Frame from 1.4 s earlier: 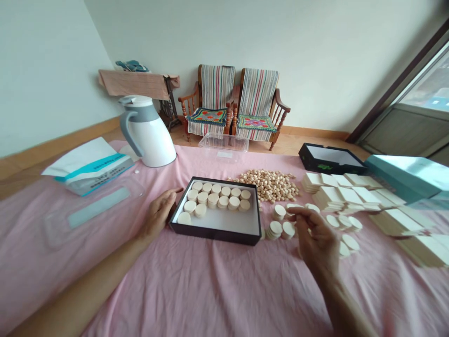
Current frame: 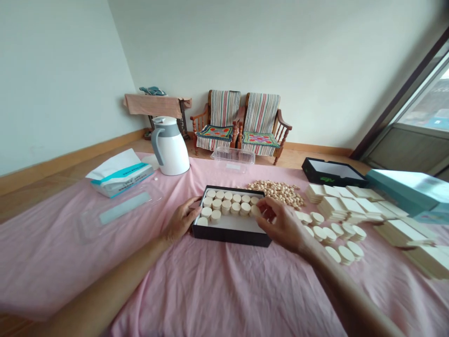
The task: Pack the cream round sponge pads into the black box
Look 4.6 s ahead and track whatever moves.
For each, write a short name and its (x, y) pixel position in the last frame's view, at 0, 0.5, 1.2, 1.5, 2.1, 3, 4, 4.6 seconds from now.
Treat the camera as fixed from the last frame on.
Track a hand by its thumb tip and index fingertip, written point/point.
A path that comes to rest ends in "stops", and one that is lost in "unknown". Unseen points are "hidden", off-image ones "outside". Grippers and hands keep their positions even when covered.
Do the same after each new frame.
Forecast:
single cream round sponge pad: (256, 213) (216, 215) stops
right hand: (259, 218)/(257, 213) (218, 213)/(222, 211) (249, 207)/(245, 209) (261, 209)/(259, 206) (256, 221)/(252, 228) (263, 222)/(254, 228) (282, 234)/(283, 231) (280, 237)/(281, 236)

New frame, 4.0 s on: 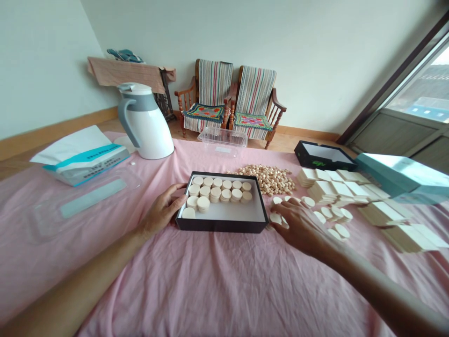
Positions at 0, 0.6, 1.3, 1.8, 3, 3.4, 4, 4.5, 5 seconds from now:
stack of cream round sponge pads: (276, 219) (274, 222) (275, 224) (281, 214) (221, 215) (221, 213) (210, 214) (201, 215) (201, 215)
right hand: (273, 221)/(273, 218) (270, 224)/(271, 223) (272, 225)/(271, 224) (280, 217)/(278, 216) (224, 222)/(214, 217) (235, 211)/(228, 216) unknown

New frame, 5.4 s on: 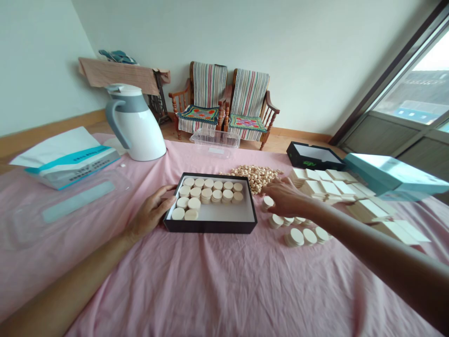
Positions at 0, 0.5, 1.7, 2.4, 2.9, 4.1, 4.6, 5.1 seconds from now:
stack of cream round sponge pads: (267, 202) (265, 205) (220, 211) (215, 210) (211, 210) (212, 211) (205, 207) (205, 207)
right hand: (270, 207)/(264, 199) (269, 211)/(265, 205) (226, 215)/(213, 209) (216, 214)/(209, 215) (227, 208)/(222, 211) (220, 221)/(218, 220) (211, 217)/(204, 214) (246, 205)/(238, 199)

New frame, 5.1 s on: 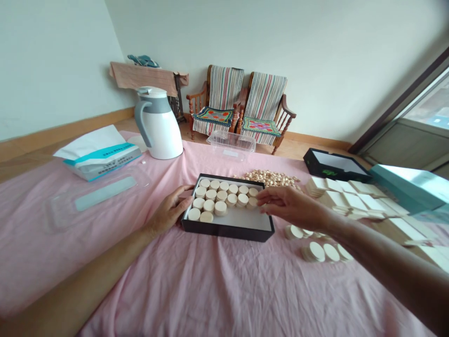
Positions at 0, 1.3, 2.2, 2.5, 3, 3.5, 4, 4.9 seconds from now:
stack of cream round sponge pads: (295, 211) (295, 211) (295, 211) (295, 211) (295, 211) (294, 209) (290, 209) (247, 218)
left hand: (192, 198)/(195, 187) (212, 209)/(219, 201) (222, 211)/(224, 205) (218, 201)/(217, 191) (180, 184)/(181, 185) (182, 186)/(183, 187) (183, 187)/(184, 188) (186, 188)/(186, 193)
right hand: (265, 212)/(256, 205) (240, 222)/(230, 226) (241, 218)/(229, 221) (268, 202)/(258, 203) (309, 212)/(298, 204) (297, 221)/(287, 206) (293, 217)/(284, 208) (258, 221)/(243, 217)

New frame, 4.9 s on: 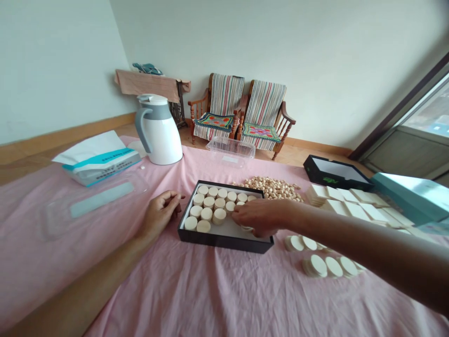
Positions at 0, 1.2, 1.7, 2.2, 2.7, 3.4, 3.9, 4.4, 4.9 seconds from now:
stack of cream round sponge pads: (246, 227) (233, 235) (237, 228) (228, 230) (218, 229) stops
left hand: (184, 196)/(185, 200) (186, 198)/(186, 204) (189, 201)/(192, 194) (192, 204)/(194, 195) (191, 203)/(190, 191) (226, 243)/(233, 229) (300, 253)/(302, 241) (299, 253)/(302, 250) (311, 251)/(313, 239)
right hand: (257, 231)/(242, 227) (247, 235)/(232, 236) (258, 225)/(250, 230) (240, 239)/(237, 244) (251, 227)/(240, 218) (331, 227)/(324, 220) (333, 231)/(326, 223) stops

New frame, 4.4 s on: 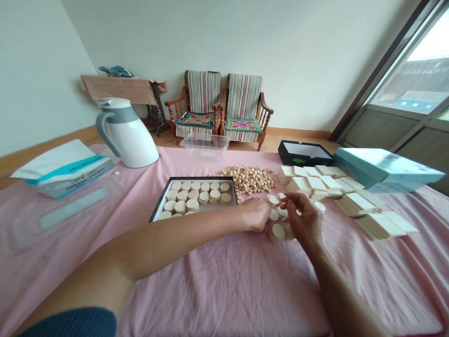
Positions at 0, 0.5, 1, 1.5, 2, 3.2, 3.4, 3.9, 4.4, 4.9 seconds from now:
stack of cream round sponge pads: (262, 223) (262, 222) (217, 201) (211, 213) (210, 213) (204, 212) (201, 209) stops
left hand: (262, 227)/(265, 224) (270, 223)/(273, 213) (216, 208)/(216, 205) (210, 217)/(211, 216) (210, 215)/(212, 209) (167, 187)/(171, 188) stops
right hand: (289, 202)/(285, 196) (288, 202)/(285, 197) (284, 204)/(281, 197) (283, 205)/(279, 198) (282, 205)/(279, 198) (195, 214)/(216, 230) (194, 213)/(211, 226) (221, 195)/(217, 199) (220, 197)/(218, 194) (224, 191)/(220, 194)

